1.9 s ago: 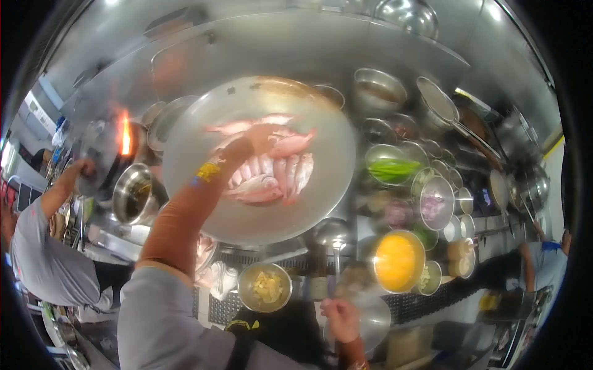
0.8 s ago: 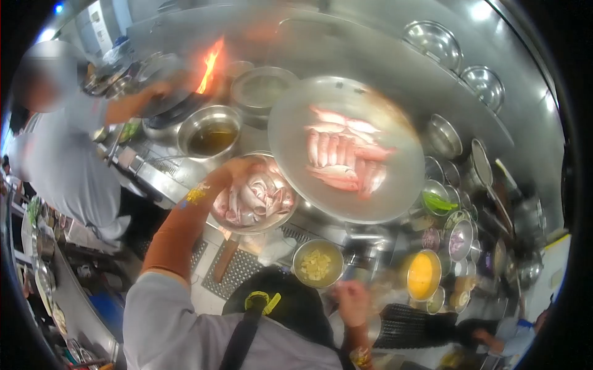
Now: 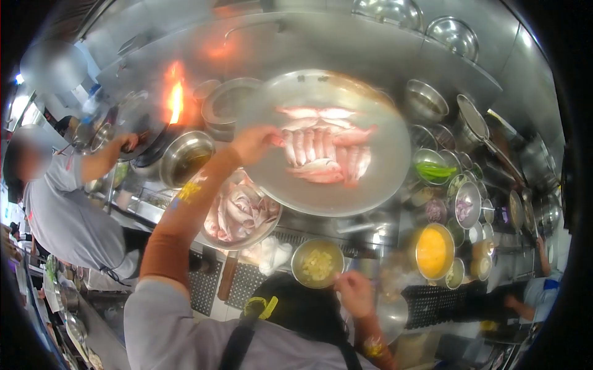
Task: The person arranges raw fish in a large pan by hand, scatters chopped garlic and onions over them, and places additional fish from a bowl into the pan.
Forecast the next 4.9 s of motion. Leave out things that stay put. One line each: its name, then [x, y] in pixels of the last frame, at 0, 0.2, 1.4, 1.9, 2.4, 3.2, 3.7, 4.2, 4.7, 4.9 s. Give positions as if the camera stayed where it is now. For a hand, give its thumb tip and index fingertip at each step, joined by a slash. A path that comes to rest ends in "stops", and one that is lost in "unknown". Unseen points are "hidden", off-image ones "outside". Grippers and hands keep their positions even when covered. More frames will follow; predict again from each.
raw pink fish: [276, 141] [291, 148] [280, 156] stops
raw pink fish: hidden hidden hidden [216, 206] [215, 162] [282, 116] [286, 121] [283, 123] stops
left hand: [268, 143]/[279, 134] [281, 146]/[290, 143] [227, 211]/[216, 212] [215, 214]/[213, 199] [205, 159]/[212, 157] [284, 119]/[285, 111] [290, 127]/[284, 114] [290, 117]/[284, 110] [281, 123]/[280, 105] [280, 129]/[281, 108]
right hand: [337, 276]/[338, 283] [350, 278]/[349, 285] [325, 278]/[327, 287] [323, 279]/[325, 285] [328, 273]/[330, 280] [348, 268]/[348, 278] [355, 266]/[354, 276] stops

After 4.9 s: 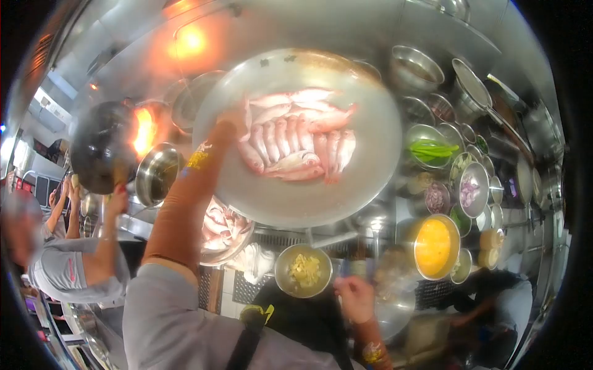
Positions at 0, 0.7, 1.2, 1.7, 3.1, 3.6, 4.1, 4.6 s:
raw pink fish: hidden hidden hidden [192, 235] [282, 183] stops
raw pink fish: hidden hidden hidden hidden hidden hidden [212, 225] [208, 207]
left hand: [245, 125]/[243, 101] [251, 124]/[252, 108] [181, 196]/[184, 189] [200, 239]/[191, 219] [274, 180]/[278, 175] [242, 178]/[251, 169] [214, 238]/[217, 230] [197, 217]/[198, 209]
right hand: [338, 280]/[340, 289] [328, 289]/[331, 296] [309, 260]/[316, 246] [306, 255]/[313, 244] stops

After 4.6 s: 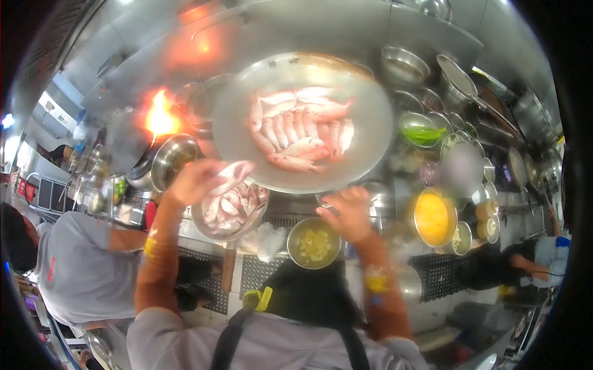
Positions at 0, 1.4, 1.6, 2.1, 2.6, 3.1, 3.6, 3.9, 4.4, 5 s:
raw pink fish: [231, 176] [328, 160] stops
raw pink fish: hidden hidden [229, 193] [197, 175] [313, 108] [341, 119] [332, 124] stops
left hand: [222, 182]/[223, 175] [226, 200]/[227, 187] [228, 203]/[230, 183] [201, 183]/[199, 168] [317, 117]/[318, 102] [353, 116]/[353, 106] [289, 117]/[293, 104] [202, 156]/[204, 149] [227, 200]/[230, 193] [234, 200]/[239, 182]
right hand: [321, 210]/[327, 201] [317, 211]/[322, 202] [317, 213]/[323, 202] [320, 211]/[327, 202] [324, 211]/[329, 201] [325, 209]/[332, 199] [321, 210]/[326, 200] [318, 212]/[324, 202] [309, 217]/[314, 204] unknown

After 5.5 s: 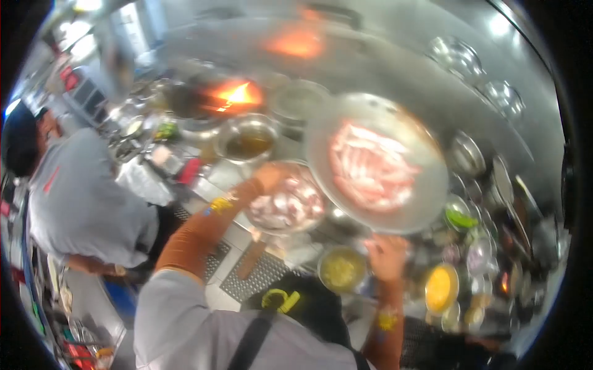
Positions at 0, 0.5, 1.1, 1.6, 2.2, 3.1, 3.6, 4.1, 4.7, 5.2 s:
raw pink fish: hidden [290, 163] [277, 191] [277, 186] [275, 165] [405, 147] [410, 163] stops
left hand: [292, 188]/[297, 176] [286, 172]/[281, 163] [274, 183]/[274, 170] [270, 192]/[266, 181] [262, 154]/[263, 145] [405, 138]/[406, 139] [408, 153]/[409, 150] [355, 135]/[355, 132] [273, 195]/[265, 191] [272, 193]/[269, 183]

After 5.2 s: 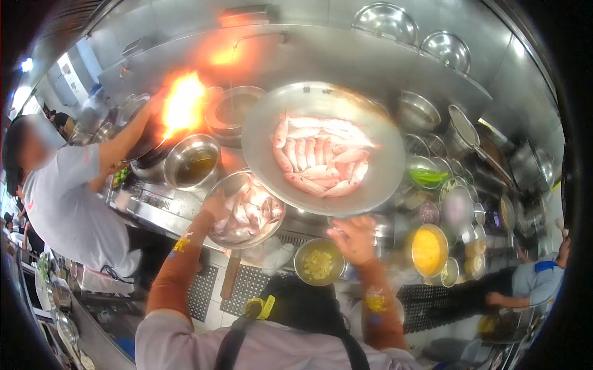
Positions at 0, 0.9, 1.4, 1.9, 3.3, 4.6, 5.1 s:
raw pink fish: [227, 203] [334, 120] hidden hidden hidden hidden hidden
left hand: [229, 208]/[224, 200] [338, 125]/[334, 122] [321, 134]/[325, 125] [229, 171]/[228, 166] [289, 119]/[285, 111] [329, 190]/[334, 181] [367, 227]/[366, 217]
right hand: [331, 233]/[338, 224] [334, 232]/[340, 221] [334, 232]/[339, 219] [329, 232]/[335, 223] [332, 232]/[339, 223] [337, 236]/[343, 222] [417, 260]/[418, 257]

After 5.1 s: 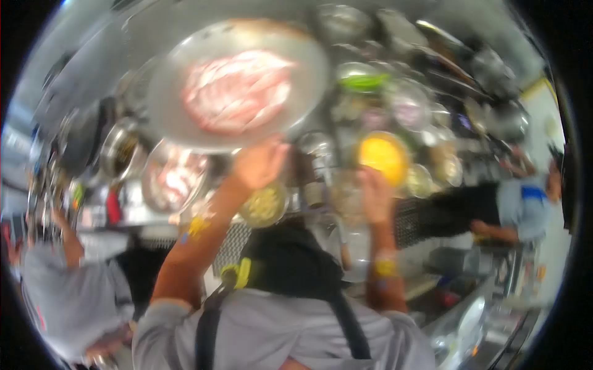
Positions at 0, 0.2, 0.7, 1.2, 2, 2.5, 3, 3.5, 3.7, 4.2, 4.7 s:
small steel bowl of chopped garlic: [262, 204] [262, 204] [269, 205] [317, 186] [284, 147] [289, 195] [281, 201] [285, 197] [282, 196] [282, 196] [293, 202]
raw pink fish: hidden hidden hidden hidden hidden hidden hidden [166, 172] [164, 171] [169, 100] [228, 104]
left hand: [282, 149]/[279, 138] [281, 147]/[277, 139] [277, 149]/[274, 145] [279, 149]/[276, 143] [264, 152]/[277, 123] [169, 186]/[156, 164] [166, 176]/[154, 165] [180, 192]/[168, 176] [170, 189]/[156, 181] [162, 109]/[163, 102] [214, 111]/[220, 106]
right hand: [362, 174]/[363, 169] [347, 196]/[346, 194] [281, 208]/[288, 214] [342, 192]/[344, 201] [312, 146]/[317, 163] [315, 193]/[319, 203] [306, 200]/[315, 212] [311, 196]/[318, 208] [308, 195]/[313, 207] [309, 196]/[316, 210] [318, 209]/[318, 222]

